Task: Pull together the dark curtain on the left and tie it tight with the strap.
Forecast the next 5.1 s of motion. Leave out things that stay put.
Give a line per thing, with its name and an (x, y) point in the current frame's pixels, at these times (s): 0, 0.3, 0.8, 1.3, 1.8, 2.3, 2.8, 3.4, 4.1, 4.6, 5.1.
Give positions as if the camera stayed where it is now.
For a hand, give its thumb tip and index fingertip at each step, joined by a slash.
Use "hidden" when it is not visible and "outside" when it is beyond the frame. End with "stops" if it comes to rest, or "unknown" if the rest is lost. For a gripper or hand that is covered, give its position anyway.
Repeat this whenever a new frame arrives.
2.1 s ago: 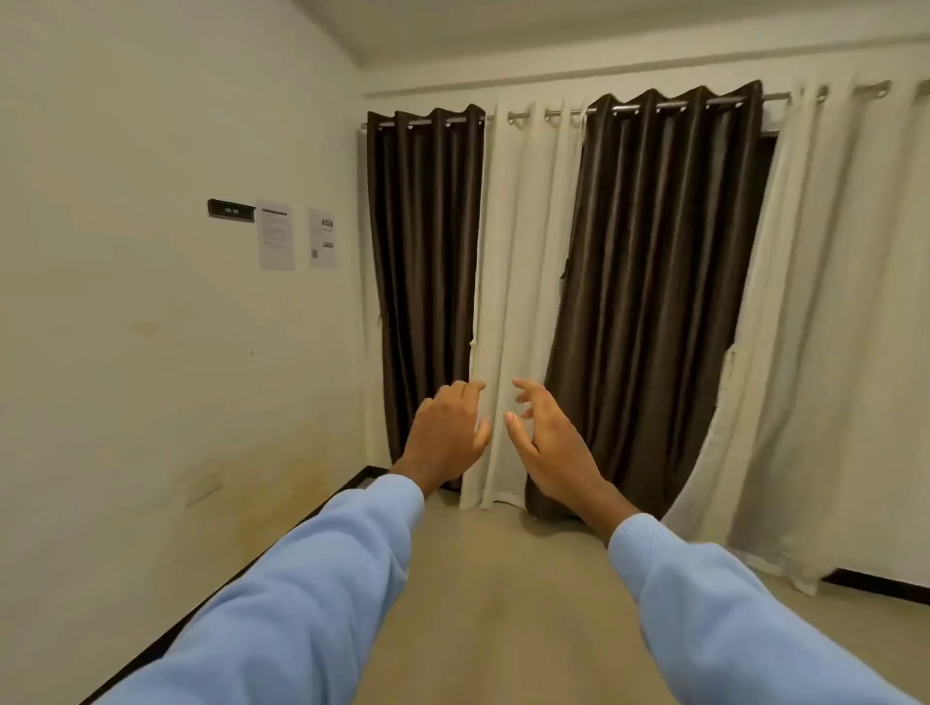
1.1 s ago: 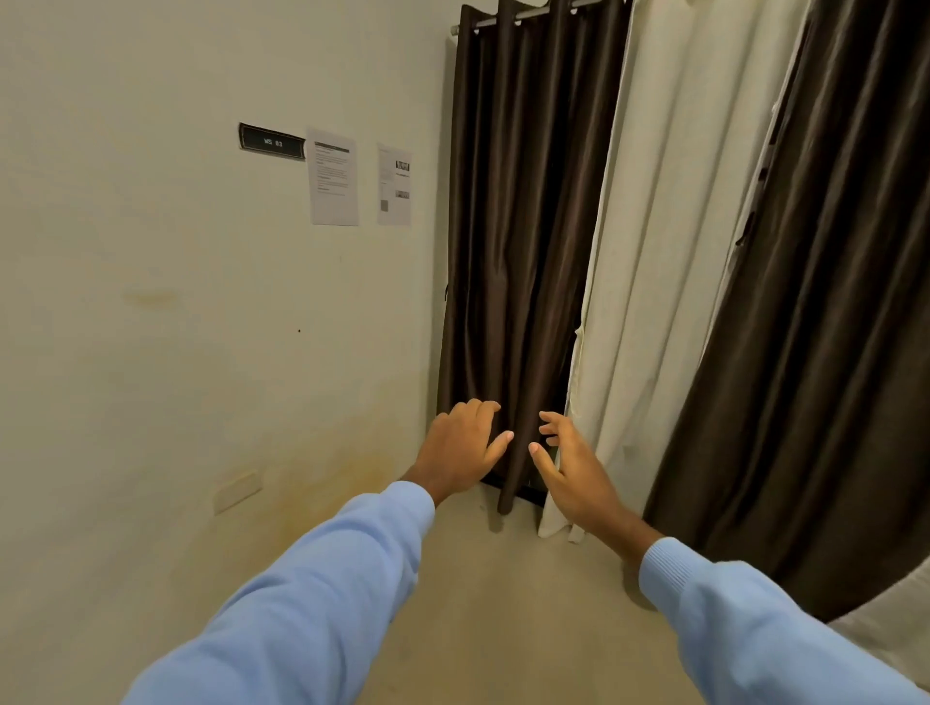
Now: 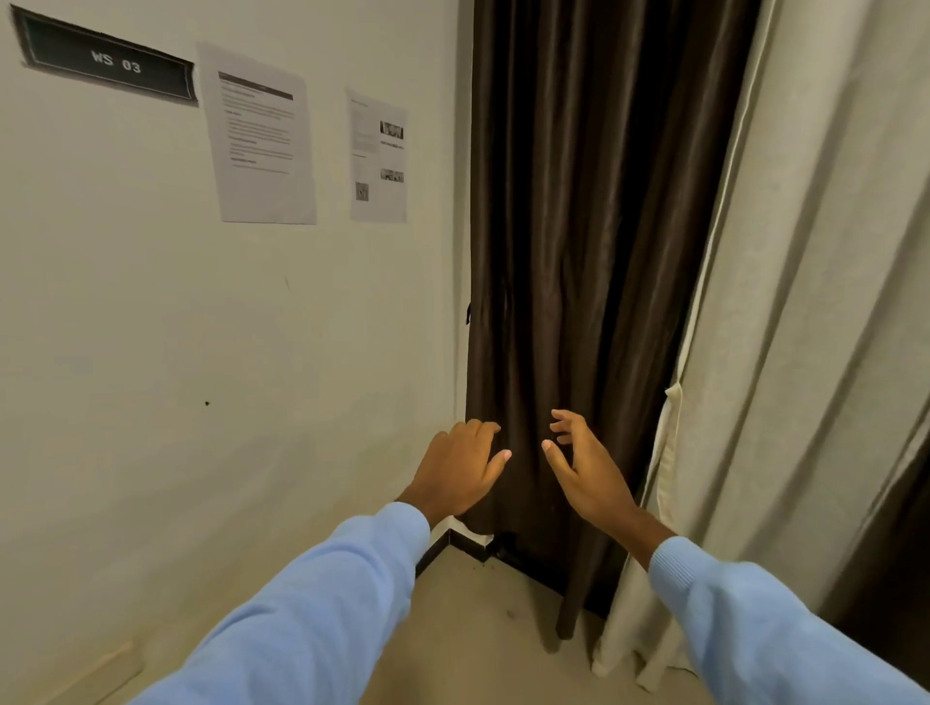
dark brown curtain: (581, 283) (581, 283) (581, 283) (581, 283) (581, 283) (533, 281) (556, 290) (551, 291) (548, 299) stops
left hand: (508, 446)/(498, 422) (485, 398)/(478, 384) (467, 365)/(465, 360) (488, 355)/(485, 353) (481, 327)/(471, 316) (494, 309)/(493, 306) (497, 308)/(499, 298) (495, 312)/(498, 315) (504, 317)/(509, 324) (509, 317)/(507, 328) (510, 318)/(512, 321)
right hand: (546, 442)/(555, 412) (514, 401)/(523, 385) (498, 366)/(508, 359) (507, 360)/(515, 351) (521, 342)/(520, 337) (515, 318)/(546, 307) (516, 313)/(557, 302) (518, 325)/(519, 323) (503, 335)/(501, 328) (500, 335)/(497, 327) (552, 336)/(591, 335)

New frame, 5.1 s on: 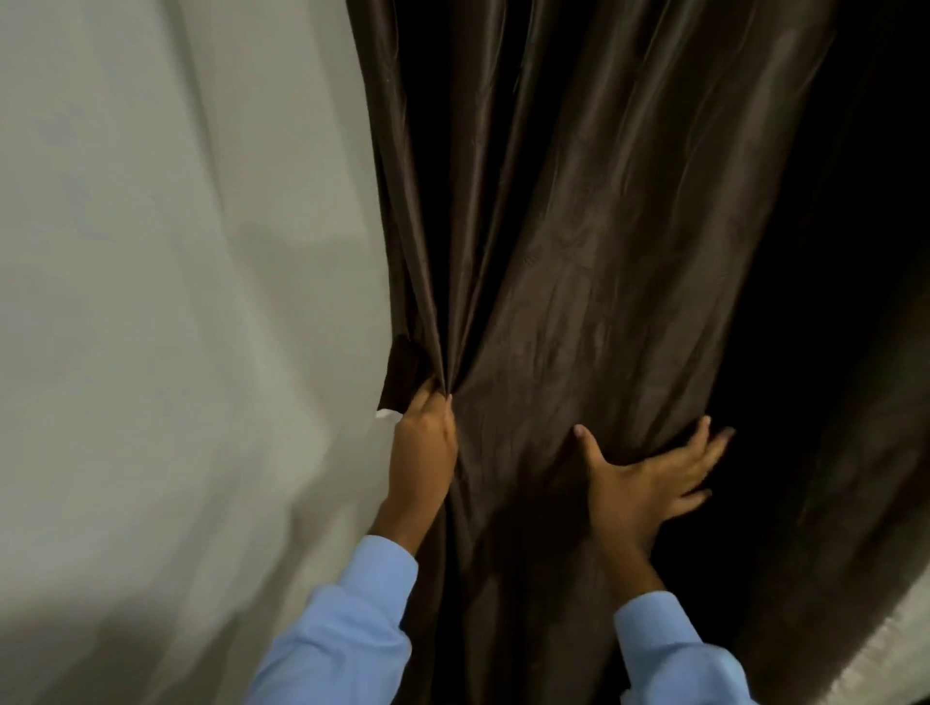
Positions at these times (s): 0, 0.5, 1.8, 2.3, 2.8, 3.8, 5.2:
dark brown curtain: (567, 342) (573, 329) (576, 330) (591, 332) (621, 323) (574, 308) (532, 306)
left hand: (448, 398)/(449, 401) (452, 419)/(456, 413) (484, 409)/(493, 428) (508, 396)/(508, 421) (488, 391)/(492, 407) (494, 414)/(499, 428) (530, 406)/(526, 438)
right hand: (579, 428)/(703, 421) (599, 430)/(624, 410) (499, 431)/(489, 413) (504, 441)/(490, 438) (676, 433)/(815, 428) (620, 406)/(633, 404) (503, 459)/(561, 379)

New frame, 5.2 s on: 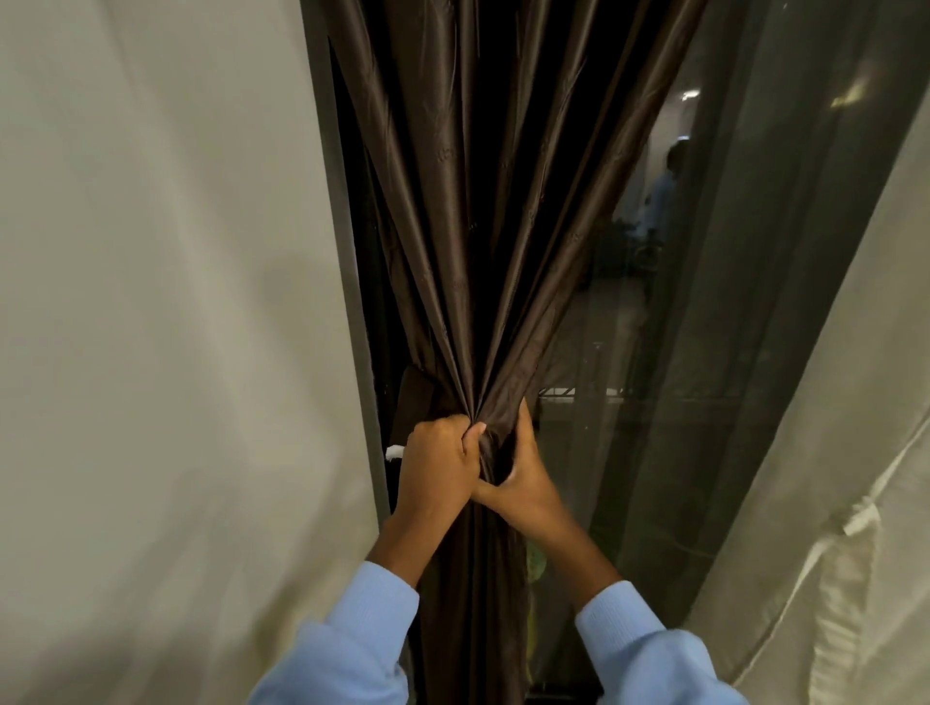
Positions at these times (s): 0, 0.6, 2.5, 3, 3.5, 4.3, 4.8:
dark brown curtain: (480, 320) (496, 324) hidden hidden (481, 296) (489, 296) (511, 302)
dark strap with white tips: (411, 410) (411, 410) (420, 386) (420, 387) (485, 401) (512, 405) (521, 415)
left hand: (476, 420)/(470, 452) (412, 399)/(401, 386) (495, 405)/(477, 428) (489, 401)/(472, 431) (439, 400)/(454, 427) (449, 353)/(474, 377) (502, 395)/(516, 412)
right hand: (448, 473)/(514, 391) (482, 441)/(477, 418) unknown

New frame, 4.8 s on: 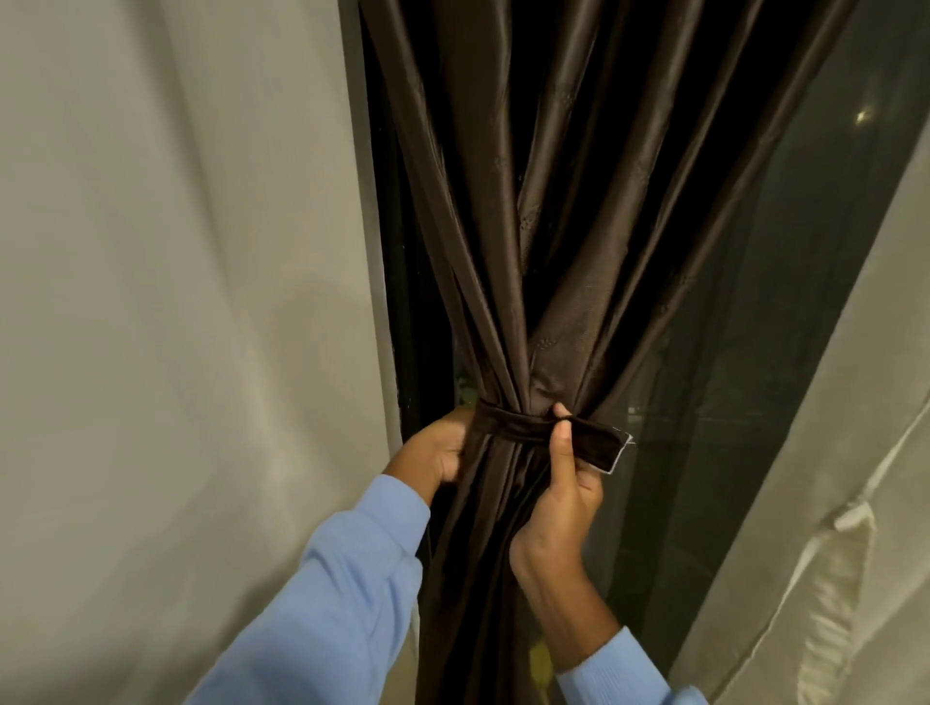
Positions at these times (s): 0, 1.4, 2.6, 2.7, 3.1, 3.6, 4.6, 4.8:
dark brown curtain: (530, 320) (539, 314) (543, 263) (546, 263) (601, 282) (565, 289) (562, 297) (562, 297)
dark strap with white tips: (541, 430) (518, 423) (547, 397) (550, 396) (546, 426) (526, 436) (550, 418) (549, 411)
left hand: (520, 411)/(534, 428) (506, 420)/(518, 446) (556, 346)/(509, 320) (563, 339)/(499, 316) (602, 370)/(537, 405) (568, 415)/(537, 392) (542, 402)/(530, 424) (544, 394)/(559, 395)
right hand: (558, 426)/(551, 407) (532, 421)/(514, 417) (559, 407)/(581, 390) (561, 403)/(585, 388) (541, 431)/(559, 407) (527, 438)/(533, 424) (535, 438)/(536, 444) (540, 441)/(538, 444)

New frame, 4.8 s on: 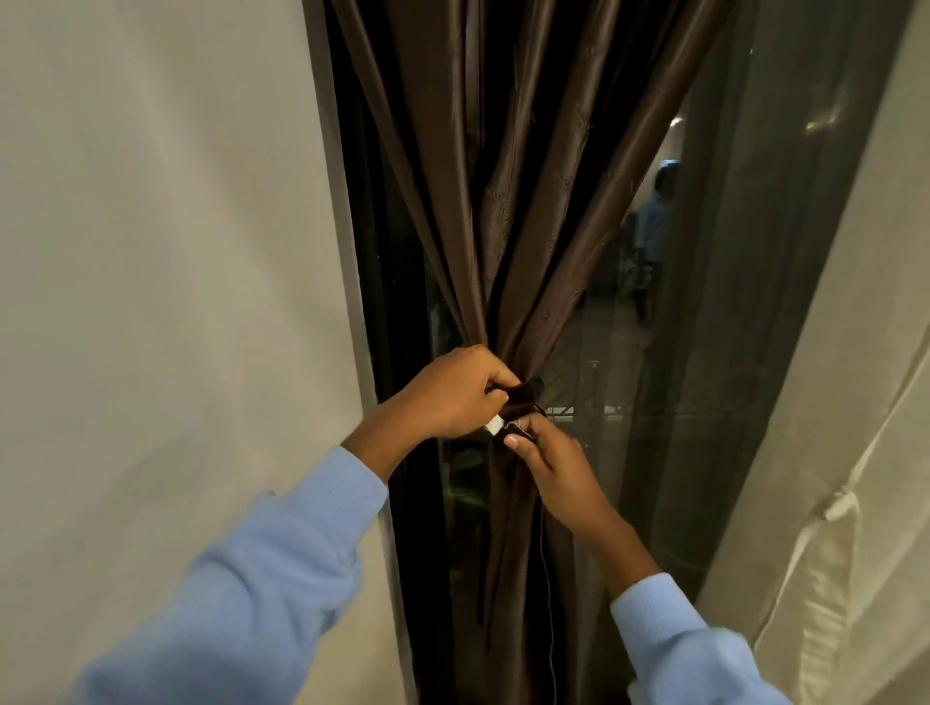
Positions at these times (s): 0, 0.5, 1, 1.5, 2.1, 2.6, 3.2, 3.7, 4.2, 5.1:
dark strap with white tips: (514, 407) (507, 383) (498, 354) (510, 385) (529, 385) (507, 393) (508, 393) (510, 402) (501, 404) (511, 404)
left hand: (508, 390)/(524, 390) (502, 379)/(515, 379) (486, 356)/(496, 352) (510, 384)/(503, 378) (541, 373)/(531, 372) (516, 365)/(506, 367) (517, 364)/(509, 370) (510, 371)/(504, 379) (484, 366)/(501, 369) (509, 363)/(504, 365)
right hand: (507, 437)/(505, 440) (516, 389)/(507, 386) (510, 346)/(514, 333) (515, 374)/(501, 374) (527, 360)/(534, 350) (521, 414)/(531, 381) (516, 397)/(545, 363) (513, 459)/(503, 443) (492, 425)/(486, 420) (511, 427)/(521, 421)

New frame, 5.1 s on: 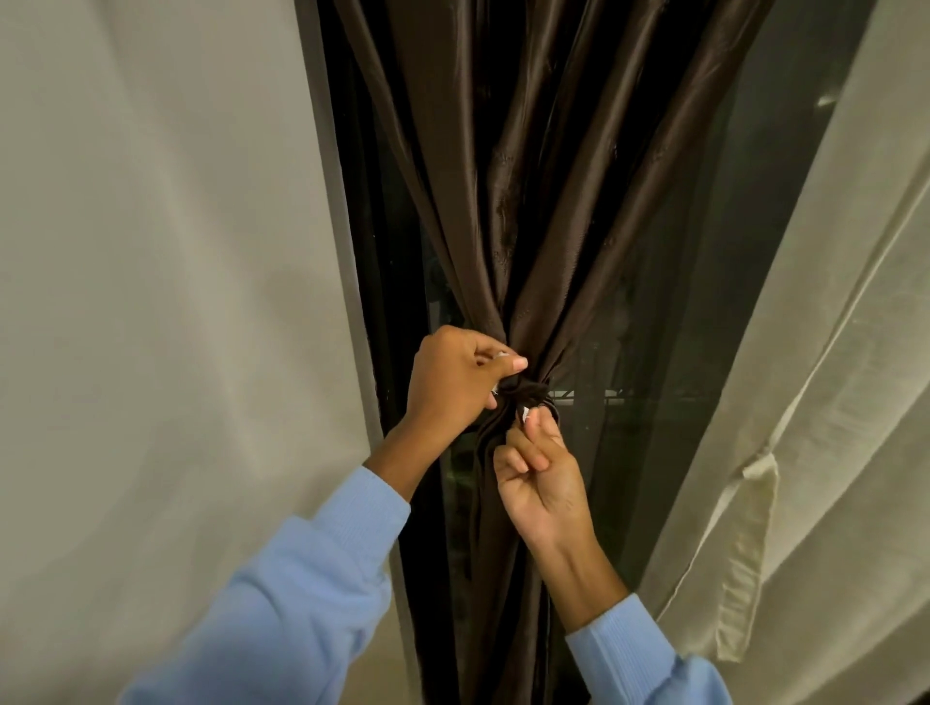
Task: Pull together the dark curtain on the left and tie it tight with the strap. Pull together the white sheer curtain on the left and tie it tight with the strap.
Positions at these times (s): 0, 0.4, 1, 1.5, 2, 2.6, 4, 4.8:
dark brown curtain: (520, 291) (520, 291) (506, 292) (516, 312) (532, 325) (543, 336) (538, 313) (538, 313)
white sheer curtain: (814, 407) (814, 407) (814, 407) (814, 407) (814, 407) (814, 407) (814, 407) outside
left hand: (522, 352)/(517, 354) (511, 325)/(508, 326) (506, 417)/(485, 390) (493, 434)/(493, 459) (508, 453)/(507, 488) (531, 550)/(520, 578) outside (825, 466)/(800, 464)
right hand: (524, 416)/(534, 409) (518, 405)/(502, 410) (528, 429)/(537, 405) (526, 452)/(528, 452) (534, 472)/(539, 473) (531, 573)/(520, 542) outside (823, 502)/(815, 483)

